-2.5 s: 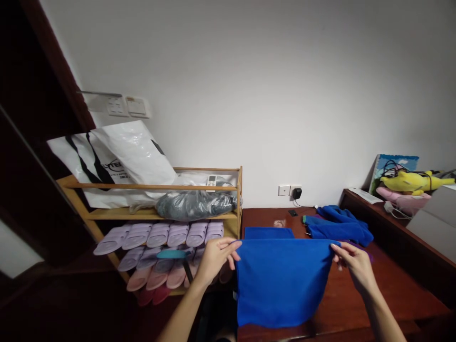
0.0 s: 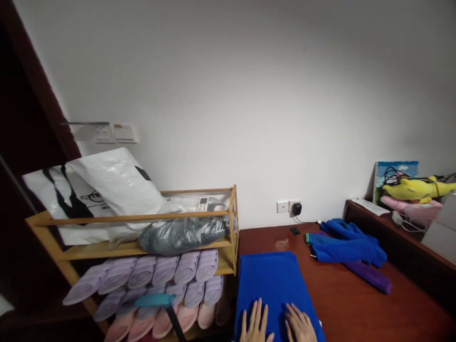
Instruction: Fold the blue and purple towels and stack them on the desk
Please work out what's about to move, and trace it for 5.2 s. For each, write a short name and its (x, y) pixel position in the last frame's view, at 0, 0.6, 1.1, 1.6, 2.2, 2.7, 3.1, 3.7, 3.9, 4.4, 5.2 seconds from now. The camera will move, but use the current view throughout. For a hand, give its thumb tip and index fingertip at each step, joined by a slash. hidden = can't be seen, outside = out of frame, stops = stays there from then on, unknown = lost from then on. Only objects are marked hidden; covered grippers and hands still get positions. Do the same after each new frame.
blue towel: (274, 296) (272, 280) (267, 264) (267, 256) stops
blue towel: (348, 251) (348, 251) (348, 251) (348, 251) (348, 251) (351, 252) (359, 250) (345, 316) outside outside outside
left hand: (270, 333)/(269, 308) (269, 321)/(268, 299) (264, 305)/(260, 285) (261, 296)/(258, 277) (259, 298)/(256, 281) (260, 299)/(256, 281) (260, 298)/(257, 281) (260, 299)/(258, 281) (272, 318)/(274, 303) (283, 324)/(279, 307) (284, 319)/(283, 307)
right hand: (287, 325)/(282, 317) (288, 320)/(285, 307) (280, 305)/(281, 290) (278, 294)/(279, 279) (308, 263)/(310, 260) (325, 265)/(325, 260) (347, 271)/(344, 262) (330, 329)/(317, 302) (321, 335)/(312, 304) (307, 323)/(308, 300) unknown

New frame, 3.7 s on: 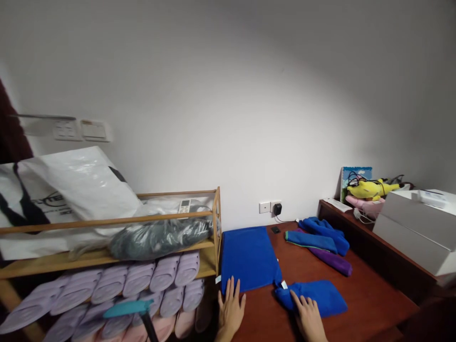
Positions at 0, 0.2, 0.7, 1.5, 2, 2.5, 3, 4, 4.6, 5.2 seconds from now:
blue towel: (313, 297) (310, 317) (278, 327) (263, 337) (257, 331) (267, 327) (274, 338) (276, 340) outside (287, 332)
left hand: (240, 296)/(239, 280) (252, 311)/(254, 298) (261, 312)/(258, 300) (262, 307)/(262, 298) (231, 324)/(231, 304) outside/(256, 328) outside/(256, 329) unknown
right hand: (302, 313)/(292, 292) (294, 317)/(287, 293) (281, 305)/(283, 287) unknown

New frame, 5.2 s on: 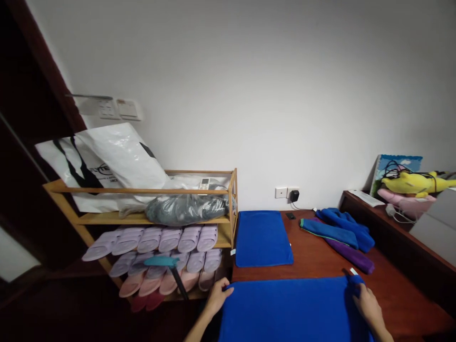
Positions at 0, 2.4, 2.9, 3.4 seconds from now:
blue towel: (294, 310) (288, 294) (290, 298) (293, 297)
left hand: (236, 288)/(228, 290) (216, 261)/(213, 267) unknown

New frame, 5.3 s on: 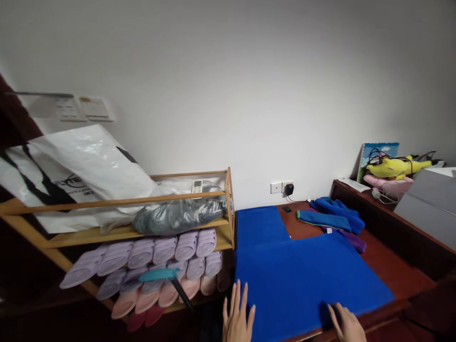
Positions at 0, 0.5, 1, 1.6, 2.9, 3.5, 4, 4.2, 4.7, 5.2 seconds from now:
blue towel: (306, 283) (309, 280) (312, 275) (304, 261) (304, 277) (291, 269) (304, 299) (304, 328) (284, 307) (282, 295)
left hand: (248, 306)/(247, 284) (280, 258)/(283, 255) (291, 242)/(292, 237) (297, 244)/(294, 238) (265, 227)/(260, 232) (248, 241)/(246, 232) (234, 263)/(234, 262) (232, 284)/(227, 286) (244, 243)/(242, 248) (246, 237)/(245, 238)

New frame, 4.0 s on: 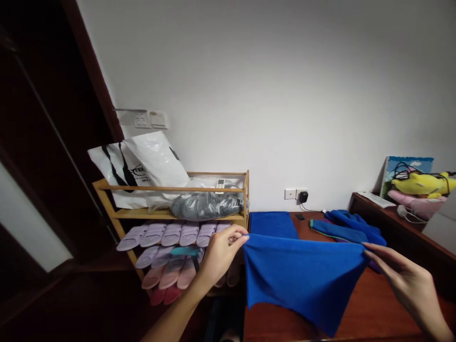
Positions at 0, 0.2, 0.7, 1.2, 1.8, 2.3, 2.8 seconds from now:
blue towel: (303, 276) (300, 296) (288, 297) (287, 291) (287, 286) (286, 283) (285, 274)
left hand: (248, 236)/(248, 236) (245, 249)/(241, 251) (256, 234)/(254, 238) (257, 232)/(257, 233) (259, 229)/(259, 231) (258, 238)/(256, 239) (258, 244)/(256, 244)
right hand: (369, 259)/(366, 248) (371, 265)/(367, 253) (323, 243)/(323, 242) (318, 245)/(317, 242) (313, 235)/(315, 234) (306, 244)/(307, 245) (305, 247)/(306, 249)

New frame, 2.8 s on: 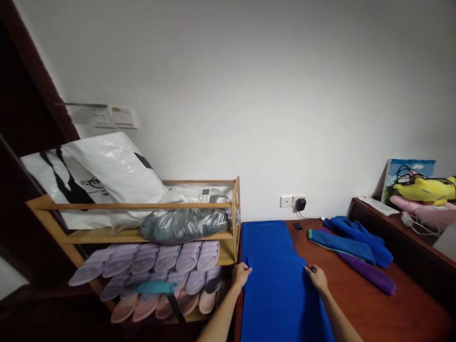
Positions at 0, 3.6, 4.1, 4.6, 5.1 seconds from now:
blue towel: (284, 304) hidden (277, 295) (269, 264) (273, 272)

